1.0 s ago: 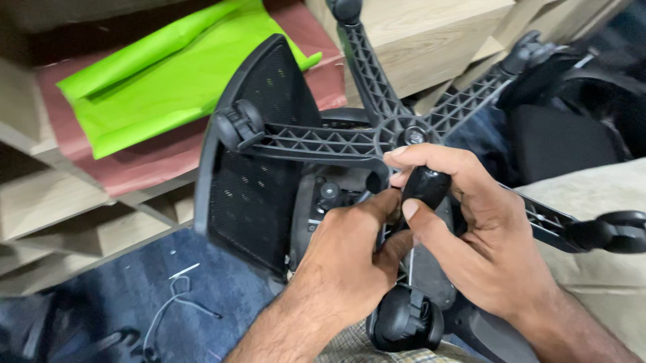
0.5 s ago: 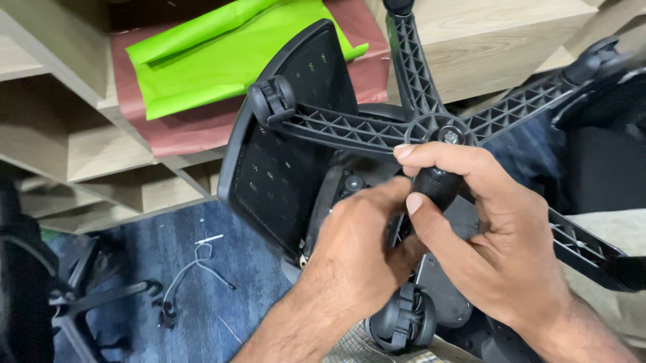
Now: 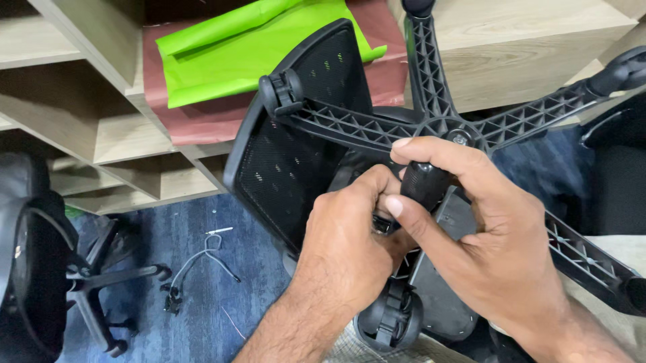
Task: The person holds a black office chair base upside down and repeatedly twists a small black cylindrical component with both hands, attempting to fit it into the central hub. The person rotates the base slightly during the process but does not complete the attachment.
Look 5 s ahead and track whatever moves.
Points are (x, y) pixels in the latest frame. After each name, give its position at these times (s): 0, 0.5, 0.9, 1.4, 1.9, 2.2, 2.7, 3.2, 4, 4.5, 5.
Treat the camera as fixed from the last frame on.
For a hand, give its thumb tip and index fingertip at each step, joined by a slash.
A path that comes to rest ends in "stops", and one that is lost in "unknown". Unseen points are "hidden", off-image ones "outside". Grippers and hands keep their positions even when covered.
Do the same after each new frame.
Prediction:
black five-legged chair base with casters: (452, 141) (462, 138) (469, 135) (451, 143) (437, 130) (437, 137) (416, 126) (433, 119) (452, 153) (443, 151) (444, 140)
black cylindrical tool handle: (424, 186) (426, 178) (438, 177) (436, 196) (427, 197) (405, 211) (390, 211) (396, 187) (424, 219) (428, 213) (425, 195)
left hand: (417, 233)/(400, 196) (410, 223)/(407, 188) (430, 228)/(429, 174) (428, 241)/(416, 208) (405, 231)/(398, 204) (383, 251)/(412, 209) (394, 239)/(392, 206) (376, 233)/(398, 198) (399, 250)/(411, 203) (404, 251)/(411, 214) (400, 248)/(421, 205)
right hand: (393, 207)/(403, 148) (409, 204)/(415, 138) (416, 190)/(420, 141) (409, 195)/(413, 157) (389, 203)/(423, 155) (379, 220)/(403, 168) (357, 217)/(386, 172) (375, 200)/(388, 143) (395, 234)/(409, 185) (392, 230)/(420, 177) (402, 212)/(419, 152)

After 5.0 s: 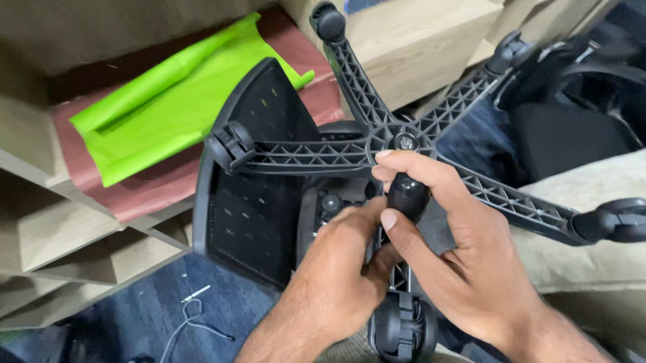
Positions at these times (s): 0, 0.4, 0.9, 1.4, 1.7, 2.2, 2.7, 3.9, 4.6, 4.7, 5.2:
black five-legged chair base with casters: (401, 144) (377, 148) (377, 145) (400, 141) (409, 143) (417, 138) (410, 141) (387, 140) (382, 145) (379, 146) (386, 145)
black cylindrical tool handle: (407, 198) (403, 196) (399, 190) (396, 191) (403, 186) (412, 183) (419, 197) (402, 190) (374, 190) (374, 189) (385, 182)
left hand: (397, 251)/(401, 206) (399, 246)/(392, 196) (399, 246)/(404, 207) (396, 229)/(393, 189) (404, 231)/(396, 198) (419, 225)/(407, 187) (407, 225)/(382, 219) (397, 227)/(387, 204) (372, 244)/(382, 205) (378, 241)/(392, 199) (384, 250)/(376, 228)
right hand: (392, 219)/(389, 163) (383, 208)/(388, 161) (382, 212)/(392, 158) (377, 214)/(378, 153) (400, 201)/(384, 151) (407, 213)/(398, 152) (394, 224)/(393, 167) (376, 211)/(390, 160) (360, 216)/(363, 161) (360, 215)/(362, 160) (375, 209)/(373, 138)

